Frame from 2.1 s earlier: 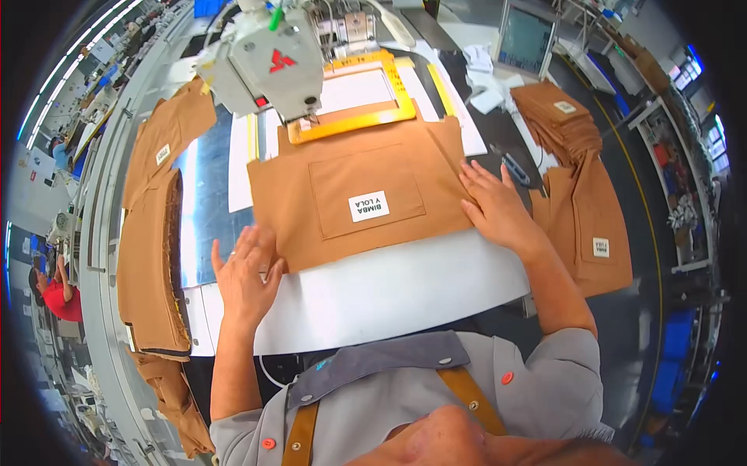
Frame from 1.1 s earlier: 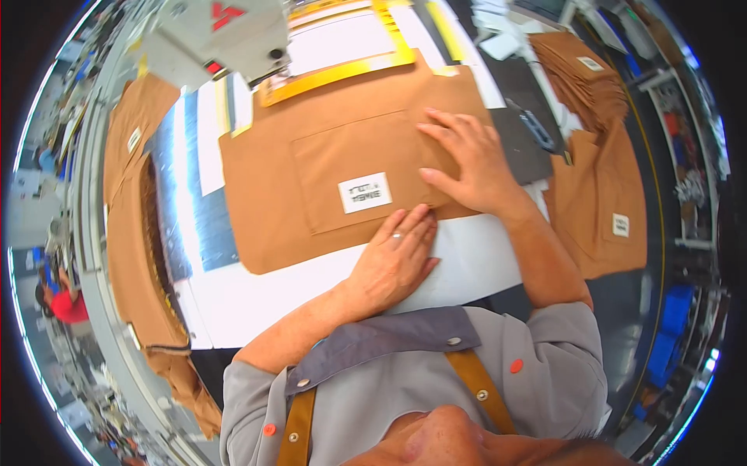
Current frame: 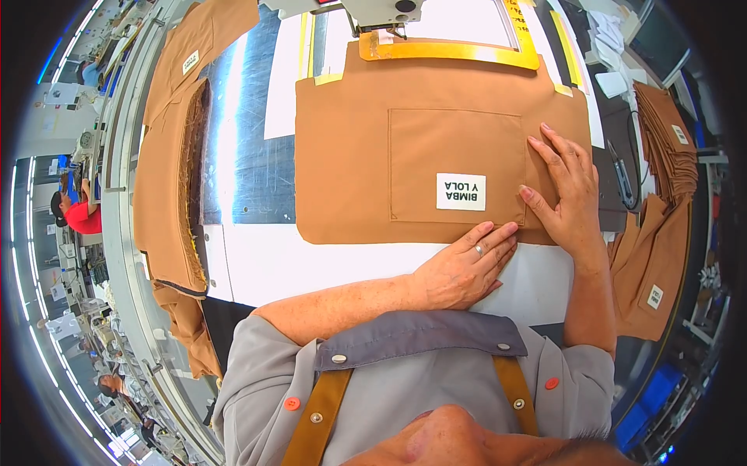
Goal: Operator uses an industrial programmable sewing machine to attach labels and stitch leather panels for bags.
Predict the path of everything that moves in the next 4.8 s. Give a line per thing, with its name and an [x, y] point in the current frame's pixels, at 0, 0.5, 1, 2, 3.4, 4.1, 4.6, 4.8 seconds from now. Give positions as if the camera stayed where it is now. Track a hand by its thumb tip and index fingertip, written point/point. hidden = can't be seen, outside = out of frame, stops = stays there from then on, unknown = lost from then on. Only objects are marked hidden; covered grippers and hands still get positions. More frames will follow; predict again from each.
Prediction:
brown panel with sewn labeled pocket: [448, 153] [450, 150] [472, 144] [642, 272] [649, 271] stops
left hand: [496, 282]/[510, 246] [496, 275]/[518, 241] [461, 244]/[472, 177] [506, 291]/[524, 282] [427, 171]/[411, 123] [512, 153]/[498, 81] [462, 126]/[437, 67] [455, 110]/[426, 56]
right hand: [524, 189]/[535, 141] [527, 180]/[540, 133] [553, 146]/[584, 135] [698, 283]/[703, 281] [505, 83]/[507, 80] [510, 123]/[526, 82] [447, 103]/[466, 62] [448, 101]/[468, 61]

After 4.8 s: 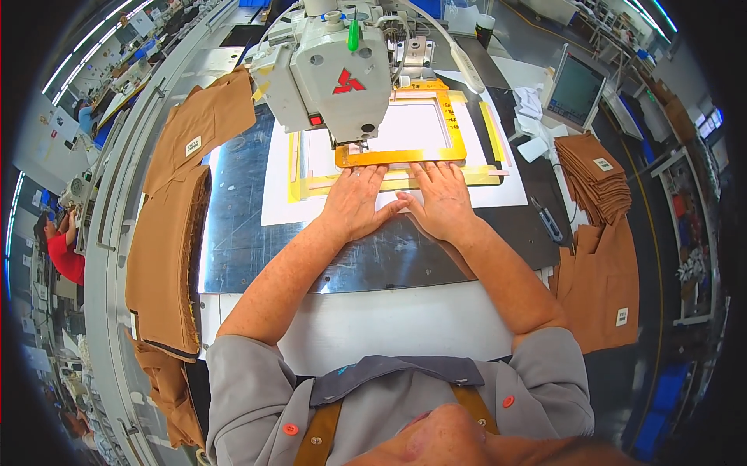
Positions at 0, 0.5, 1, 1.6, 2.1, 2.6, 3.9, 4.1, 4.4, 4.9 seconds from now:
large plain brown panel: [162, 262] [162, 262] [162, 262] [162, 262] [162, 262] [164, 275] [398, 272] [396, 294] [388, 313] [389, 346]
left hand: [405, 202]/[383, 160] [398, 197]/[369, 159] [395, 198]/[367, 164] [394, 198]/[365, 163] [394, 192]/[360, 161] [208, 181]/[205, 189] [424, 339]/[438, 300] [428, 312]/[434, 271] [399, 221]/[395, 181] [333, 327]/[319, 309]
right hand: [400, 196]/[414, 161] [409, 187]/[424, 160] [416, 189]/[432, 164] [414, 187]/[435, 162] [419, 185]/[443, 157] [424, 181]/[452, 155] [491, 206]/[475, 194] [465, 231]/[480, 194] [420, 253]/[418, 228] [458, 323]/[458, 293]

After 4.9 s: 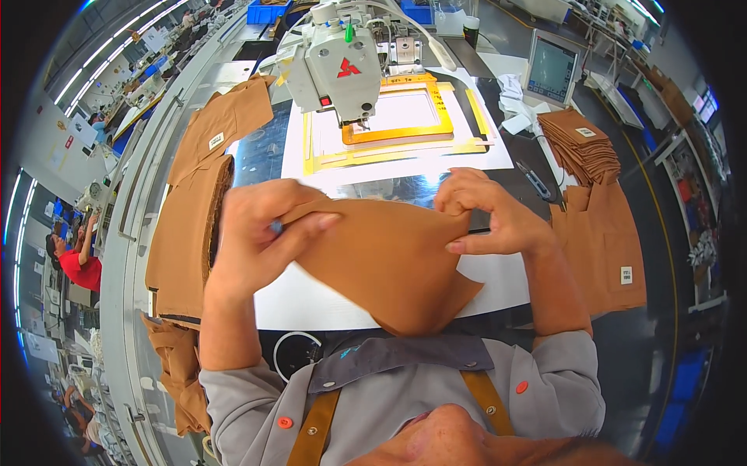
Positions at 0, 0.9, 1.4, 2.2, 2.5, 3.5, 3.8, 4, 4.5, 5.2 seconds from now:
large plain brown panel: [385, 256] [408, 213] [408, 186] [392, 124] [399, 115] [390, 113] [381, 116] [382, 113] [387, 109] [394, 105]
left hand: [335, 222]/[324, 208] [343, 162]/[334, 166] [332, 144]/[327, 144] [322, 125]/[324, 115] [329, 148]/[320, 139] [340, 187]/[323, 152] [341, 195]/[323, 160] [344, 191]/[323, 158] [341, 184]/[322, 150] [340, 188]/[324, 151]
right hand: [449, 249]/[447, 223] [460, 152]/[467, 158] [454, 127]/[466, 134] [453, 98]/[454, 86] [461, 145]/[469, 124] [479, 112]/[479, 96] [475, 165]/[476, 139] [476, 167]/[477, 140] stops

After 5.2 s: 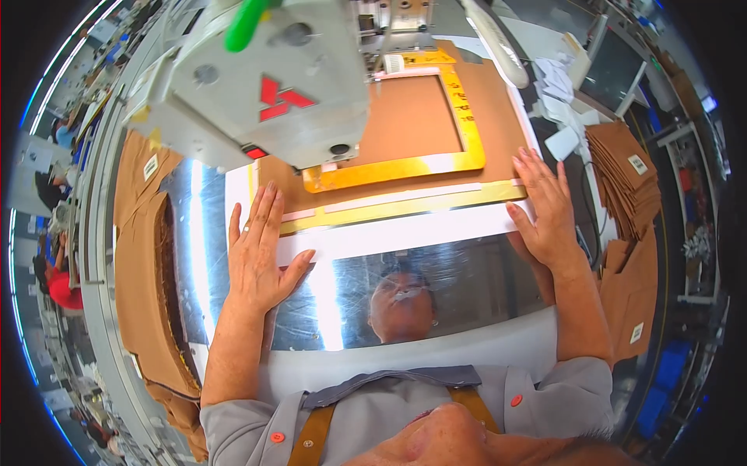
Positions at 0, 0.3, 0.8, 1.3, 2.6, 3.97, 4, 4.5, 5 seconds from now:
small brown pocket piece with white label: [623, 156] [623, 156] [623, 156] [623, 156] [623, 156] [623, 156] [623, 156] [471, 225] [456, 203]
left hand: [309, 249]/[278, 192] [299, 249]/[280, 204] [296, 239]/[287, 204] [297, 218]/[284, 190] [286, 205]/[284, 194] [379, 283]/[384, 256] [404, 301]/[410, 270] [414, 316]/[431, 299] [400, 285]/[414, 267]
right hand: [507, 205]/[516, 160] [509, 203]/[512, 169] [510, 202]/[510, 175] [509, 186]/[509, 163] [506, 176]/[500, 156] [500, 243]/[505, 239] [472, 258]/[478, 254] [432, 216]/[440, 189] [419, 162]/[423, 154]

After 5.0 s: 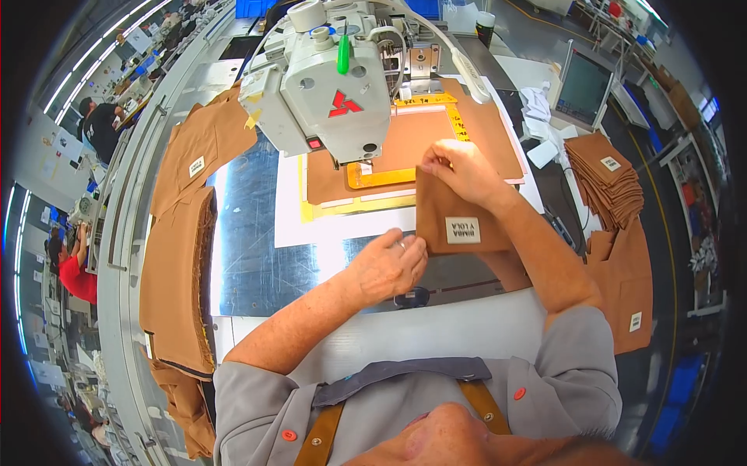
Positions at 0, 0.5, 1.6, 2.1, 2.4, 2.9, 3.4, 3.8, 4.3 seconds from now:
small brown pocket piece with white label: [460, 214] [410, 146] [399, 148] [397, 146] [400, 147] [419, 153] stops
left hand: [410, 264]/[422, 249] [368, 189]/[375, 176] [383, 208]/[370, 175] [381, 215]/[368, 175] [386, 213]/[370, 175] [400, 212]/[374, 172] [407, 210]/[382, 171] [409, 213]/[378, 176] [408, 207]/[383, 170]
right hand: [426, 169]/[429, 164] [372, 116]/[375, 110] [371, 118]/[370, 117] [371, 122]/[370, 120] [375, 130]/[378, 131] [380, 165]/[378, 136] [383, 168]/[380, 132] [383, 165]/[381, 129] [382, 163]/[379, 125]

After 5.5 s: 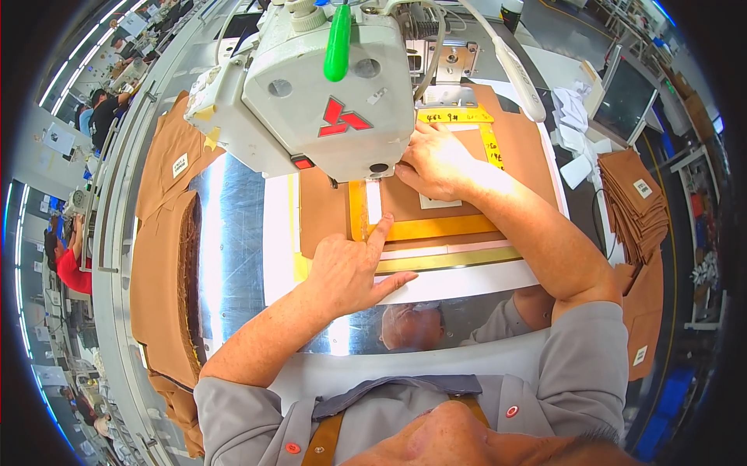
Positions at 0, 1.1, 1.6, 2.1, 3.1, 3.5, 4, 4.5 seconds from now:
small brown pocket piece with white label: [434, 176] [439, 222] [440, 220] [440, 222] [441, 224] [440, 224] [438, 224] [423, 225]
left hand: [406, 278]/[388, 217] [406, 332]/[388, 273] [412, 262]/[400, 205] [402, 266]/[386, 200] [395, 258]/[379, 198] [398, 253]/[381, 198] [400, 253]/[378, 195] [384, 256]/[366, 200]
right hand: [401, 172]/[388, 148] [422, 216]/[396, 198] [474, 186]/[481, 172] [478, 175]/[493, 173] [472, 196]/[484, 183] [414, 231]/[411, 180] [410, 230]/[412, 179] [408, 231]/[411, 180]

